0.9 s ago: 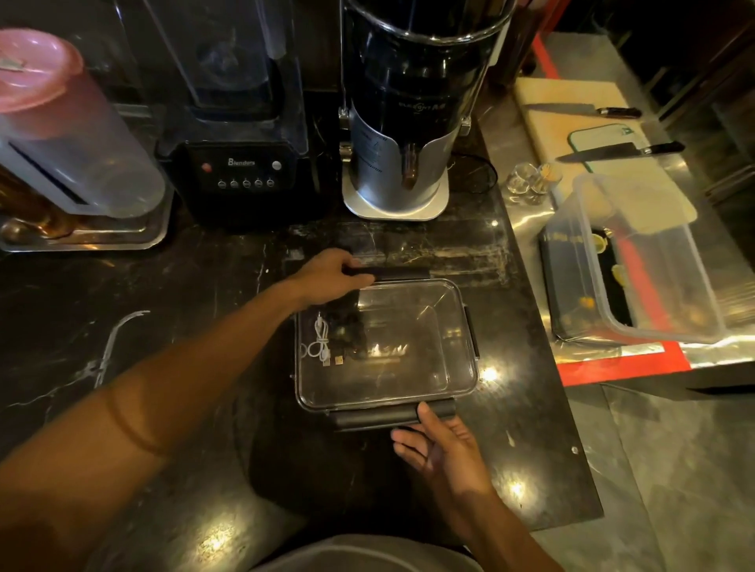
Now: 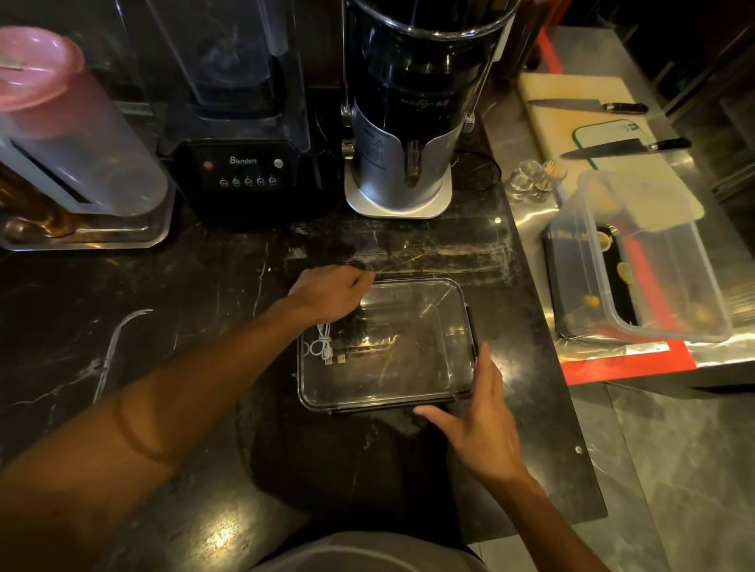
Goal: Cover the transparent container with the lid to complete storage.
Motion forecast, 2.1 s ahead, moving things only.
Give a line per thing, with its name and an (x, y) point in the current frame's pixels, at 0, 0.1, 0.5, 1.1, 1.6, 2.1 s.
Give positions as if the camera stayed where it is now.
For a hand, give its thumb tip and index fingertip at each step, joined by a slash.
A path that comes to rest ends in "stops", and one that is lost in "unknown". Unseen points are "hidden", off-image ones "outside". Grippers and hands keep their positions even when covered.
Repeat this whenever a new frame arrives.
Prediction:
transparent container with clip-on lid: (386, 344) (385, 344) (386, 343) (387, 339) (386, 320) (387, 295)
left hand: (370, 268)/(360, 293) (371, 270)/(361, 293) (289, 290)/(315, 291) (306, 315)/(307, 299) (315, 292)/(316, 284) (317, 269)/(320, 262)
right hand: (414, 411)/(473, 346) (413, 411)/(471, 344) (503, 323)/(466, 329) (463, 334)/(447, 327) (456, 315)/(447, 309) (456, 292)/(448, 287)

